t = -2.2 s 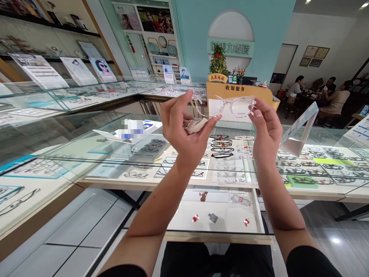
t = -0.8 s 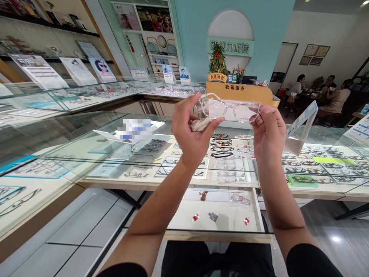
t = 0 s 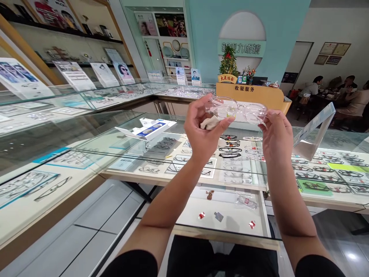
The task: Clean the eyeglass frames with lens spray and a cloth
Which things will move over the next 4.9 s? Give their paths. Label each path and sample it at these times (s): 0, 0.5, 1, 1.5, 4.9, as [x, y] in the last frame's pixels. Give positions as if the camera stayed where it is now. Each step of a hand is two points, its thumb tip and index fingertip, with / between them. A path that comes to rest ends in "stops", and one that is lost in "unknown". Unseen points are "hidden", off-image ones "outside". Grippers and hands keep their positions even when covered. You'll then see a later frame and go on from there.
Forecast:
clear-framed eyeglasses: [239, 112] [249, 115] [258, 105] [253, 132] hidden
beige cleaning cloth: [210, 123] [223, 151] [219, 152] [202, 152] [203, 155]
left hand: [233, 115]/[212, 94] [235, 105]/[238, 119] [236, 113]/[235, 125] [207, 133]/[205, 138] [204, 141]/[203, 145]
right hand: [269, 110]/[260, 117] [240, 125]/[239, 116] [250, 116]/[252, 113] [254, 136]/[257, 134] [255, 136]/[252, 137]

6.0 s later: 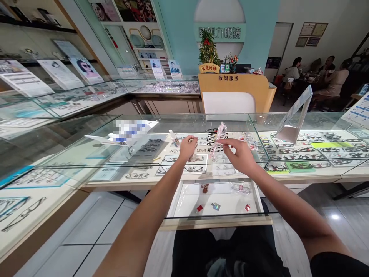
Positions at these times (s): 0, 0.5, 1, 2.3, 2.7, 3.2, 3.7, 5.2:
clear pinkish-framed eyeglasses: [219, 138] [219, 143] [221, 147] [222, 142] [221, 142] [232, 138] [226, 125] [225, 134]
small lens spray bottle: [174, 138] [174, 138] [174, 138] [174, 138] [174, 138] [174, 138] [172, 135] [195, 140]
left hand: [198, 136]/[198, 140] [222, 148]/[218, 147] [223, 148]/[217, 148] [218, 148]/[221, 146] [221, 150]/[221, 149] [221, 149]/[219, 145] [186, 135]/[185, 131] [185, 120]/[196, 142]
right hand: [224, 145]/[214, 143] [224, 152]/[215, 150] [222, 147]/[225, 148] [229, 143]/[231, 147] [228, 144]/[230, 146] [233, 138]/[235, 142] [226, 129]/[229, 133] [220, 137]/[225, 143]

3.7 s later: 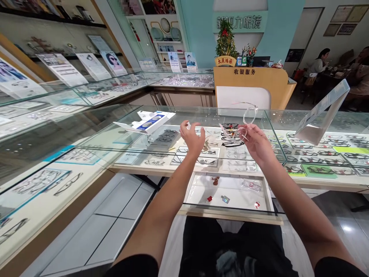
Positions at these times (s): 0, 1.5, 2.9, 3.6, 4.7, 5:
clear pinkish-framed eyeglasses: [246, 120] [243, 130] [247, 127] [258, 123] [248, 121] [251, 119]
beige cleaning cloth: [207, 145] [207, 145] [207, 145] [207, 145] [211, 129] [227, 131]
small lens spray bottle: [189, 128] [213, 133] [197, 123] [187, 126] stops
left hand: [201, 128]/[200, 125] [204, 114]/[212, 136] [201, 120]/[199, 123] [192, 130]/[188, 125] [205, 124]/[202, 127] [222, 126]/[218, 128]
right hand: [246, 125]/[247, 130] [238, 133]/[241, 139] [243, 129]/[247, 135] [252, 128]/[254, 132] [244, 125]/[247, 129] [247, 123]/[249, 127]

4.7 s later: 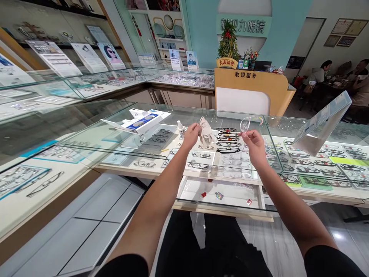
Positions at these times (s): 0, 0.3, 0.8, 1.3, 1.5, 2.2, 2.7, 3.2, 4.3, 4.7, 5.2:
clear pinkish-framed eyeglasses: [245, 128] [248, 127] [249, 127] [255, 111] [261, 91] [271, 76] [265, 74] [263, 75] [264, 79] [253, 97] [253, 95]
beige cleaning cloth: [206, 134] [222, 138] [235, 143] [245, 138] [256, 120] [266, 103] [260, 101] [256, 102] [249, 102] [243, 98] [244, 95]
left hand: [201, 127]/[197, 130] [217, 132]/[213, 133] [235, 141]/[227, 144] [254, 126]/[248, 133] [265, 114]/[258, 113] [274, 93]/[266, 105] [269, 96]/[262, 101] [259, 85]/[256, 100] [247, 78]/[249, 93] [246, 77]/[244, 92] [257, 88]/[248, 89]
right hand: [241, 132]/[244, 136] [243, 131]/[246, 135] [245, 128]/[246, 133] [254, 117]/[253, 122] [263, 96]/[260, 102] [271, 81]/[270, 87] [267, 82]/[262, 91] [263, 79]/[261, 92] [267, 78]/[267, 88] [251, 93]/[253, 100] [252, 91]/[253, 100]

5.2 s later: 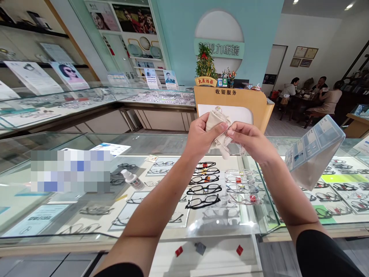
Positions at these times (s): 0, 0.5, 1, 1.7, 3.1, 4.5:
clear pinkish-framed eyeglasses: [228, 131] [230, 135] [236, 117] [230, 121] [226, 107] [227, 108]
beige cleaning cloth: [218, 129] [219, 129] [205, 129] [204, 130] [194, 123] [194, 122]
left hand: [231, 124]/[222, 121] [231, 126]/[223, 120] [203, 101]/[208, 110] [231, 133]/[211, 103] [217, 114]/[201, 100] [219, 116]/[202, 100]
right hand: [224, 131]/[230, 137] [224, 129]/[230, 135] [238, 120]/[242, 126] [241, 121]/[244, 120] [243, 117]/[249, 101] [244, 118]/[250, 103]

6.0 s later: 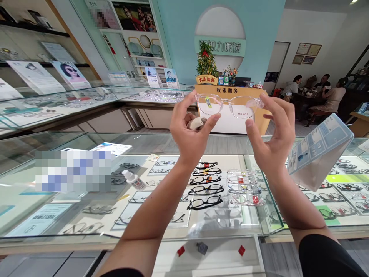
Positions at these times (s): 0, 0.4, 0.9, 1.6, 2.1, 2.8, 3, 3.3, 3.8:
beige cleaning cloth: [196, 123] [194, 125] [198, 126] [199, 125] [198, 125] [199, 126] [198, 124] [196, 124] [207, 143]
left hand: [220, 115]/[197, 92] [217, 119]/[190, 91] [221, 123]/[196, 93] [224, 120]/[198, 91] [225, 121]/[201, 98] [225, 123]/[201, 99] [225, 119]/[200, 93] [222, 115]/[197, 87] [205, 100]/[217, 111]
right hand: [248, 122]/[255, 94] [260, 111]/[253, 99] [262, 108]/[258, 104] [262, 107]/[259, 106] [263, 106]/[260, 109] [262, 106]/[259, 113] [260, 107]/[258, 109] [258, 108]/[254, 111] [237, 130]/[239, 102]

